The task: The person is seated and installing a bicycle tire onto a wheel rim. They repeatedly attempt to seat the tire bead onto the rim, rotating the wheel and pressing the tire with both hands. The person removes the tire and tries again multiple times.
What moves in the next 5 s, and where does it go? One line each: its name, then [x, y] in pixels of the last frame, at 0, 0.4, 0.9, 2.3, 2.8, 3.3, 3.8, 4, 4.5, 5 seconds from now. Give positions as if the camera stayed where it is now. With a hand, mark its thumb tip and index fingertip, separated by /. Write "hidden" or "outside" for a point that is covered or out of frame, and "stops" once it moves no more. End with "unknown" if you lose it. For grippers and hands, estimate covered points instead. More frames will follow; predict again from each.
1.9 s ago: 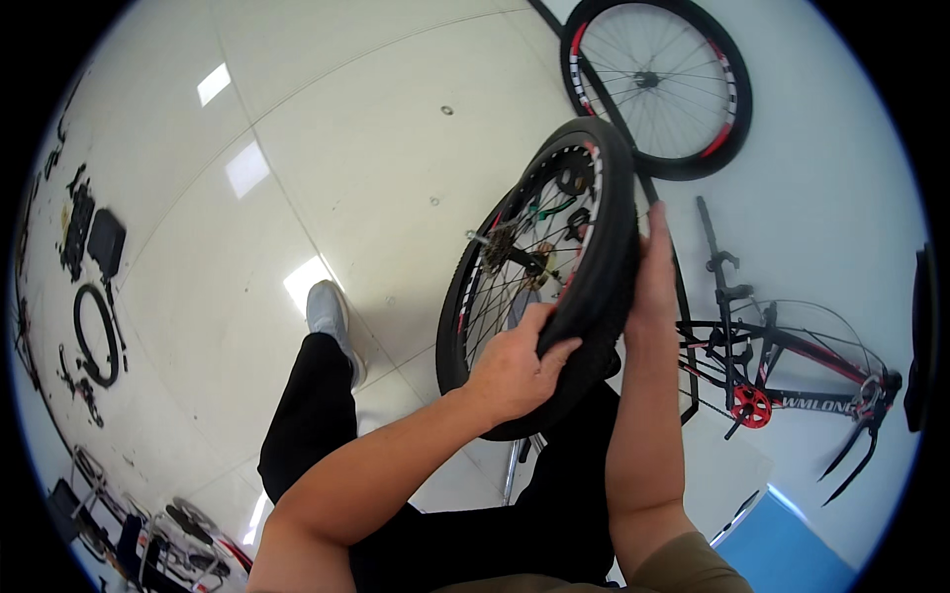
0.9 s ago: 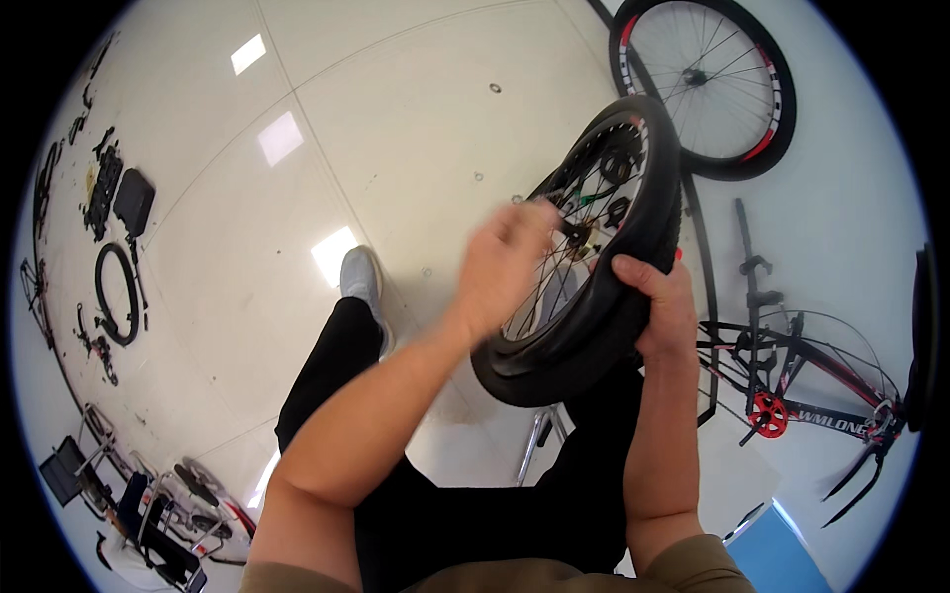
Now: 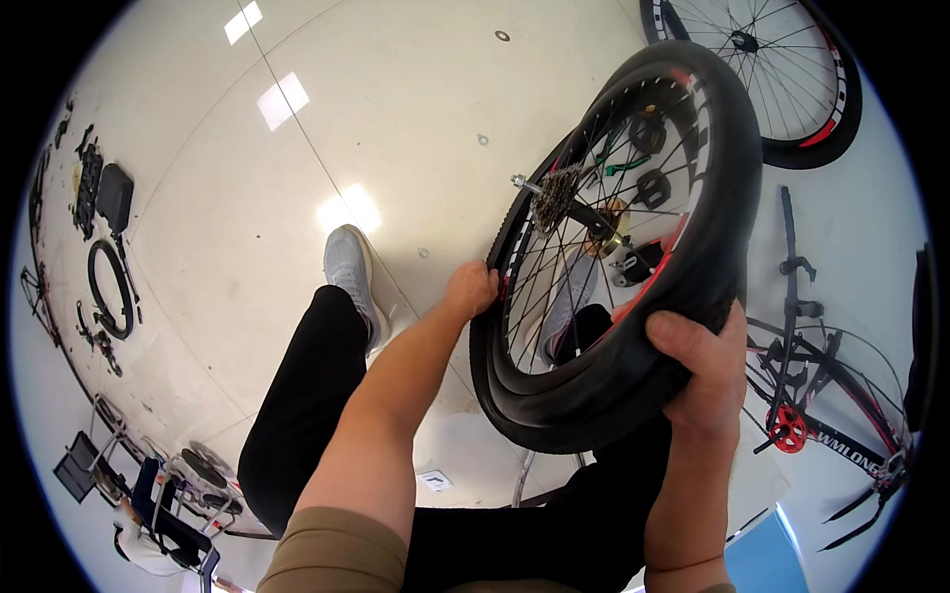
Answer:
rear bicycle wheel with loose black tire and inner tube: [609, 237] [605, 234] [595, 238] [591, 286] [584, 279] [588, 302] [580, 320] [577, 323] [576, 322] [593, 309]
left hand: [498, 275]/[481, 276] [493, 303]/[497, 291] [493, 355]/[501, 353] [489, 324]/[506, 332] [511, 342]/[497, 338] [511, 337]/[498, 293] [524, 391]/[536, 325] [529, 390]/[546, 320] [528, 370]/[557, 312] [529, 360]/[548, 311]
right hand: [659, 320]/[658, 266] [666, 303]/[660, 235] [638, 296]/[635, 253] [614, 363]/[623, 329] [593, 380]/[605, 340] [573, 373]/[581, 335] [562, 378]/[573, 335] [565, 378]/[576, 337] [562, 374]/[574, 334] [588, 371]/[590, 338]

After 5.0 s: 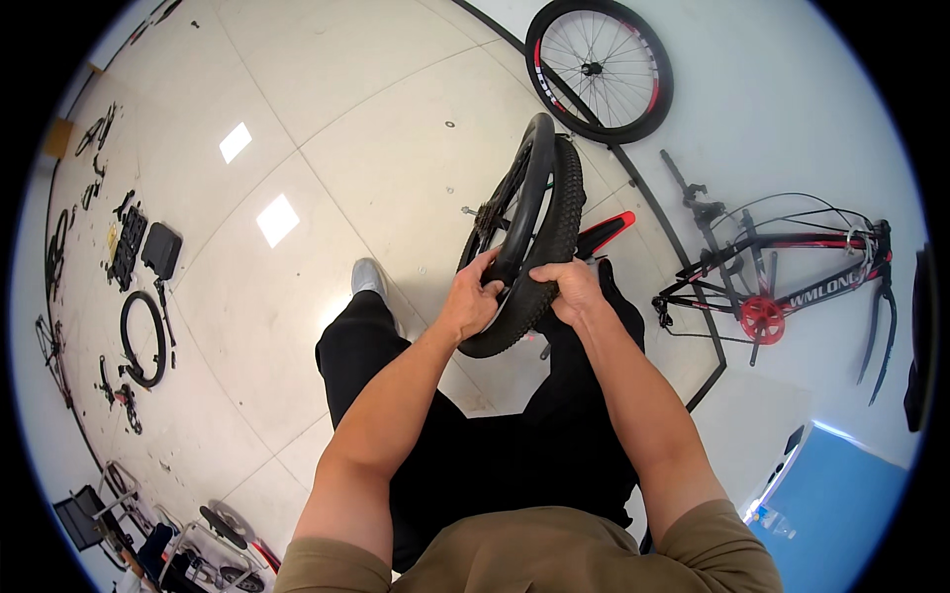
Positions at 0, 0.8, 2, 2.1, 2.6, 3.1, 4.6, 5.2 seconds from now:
left hand: [498, 284]/[500, 249] [504, 283]/[505, 260] [511, 290]/[501, 285] [508, 289]/[496, 286] [502, 292]/[495, 288] [502, 285]/[501, 278] [513, 250]/[513, 247] [517, 255]/[503, 265]

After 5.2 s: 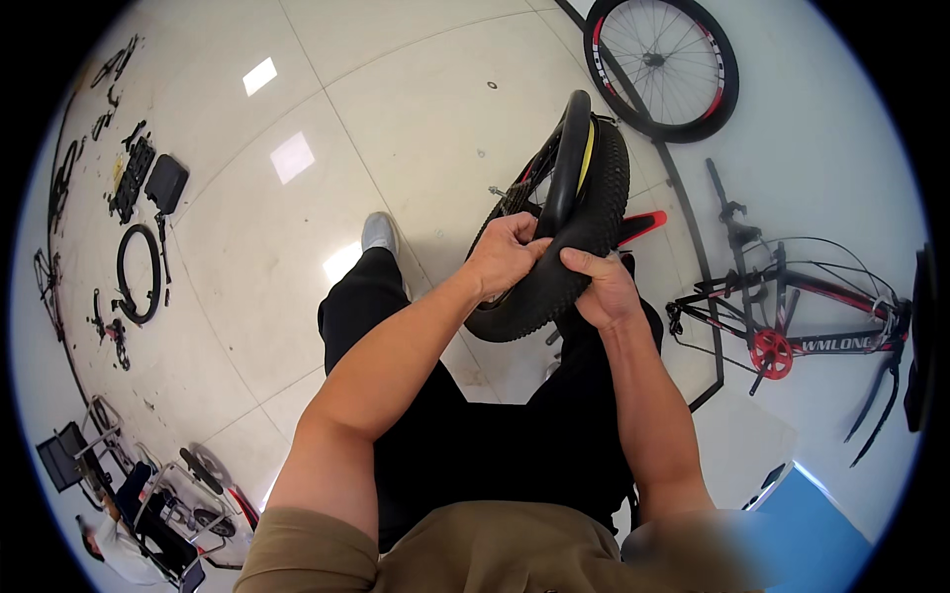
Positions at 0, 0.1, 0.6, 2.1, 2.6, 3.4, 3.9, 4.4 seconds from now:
rear bicycle wheel with loose black tire and inner tube: [554, 216] [555, 214] [547, 216] [515, 174] [451, 170] [448, 180] stops
left hand: [552, 240]/[535, 248] [553, 240]/[531, 246] [553, 251]/[533, 256] [419, 166]/[456, 176] [432, 137]/[432, 153] [410, 129]/[410, 134] [418, 134]/[413, 135] [438, 144]/[439, 159]
right hand: [568, 251]/[560, 233] [568, 247]/[561, 231] [566, 258]/[560, 238] [459, 183]/[463, 195] [497, 267]/[491, 282] [499, 269]/[478, 278] [496, 266]/[482, 278] [492, 266]/[478, 280]

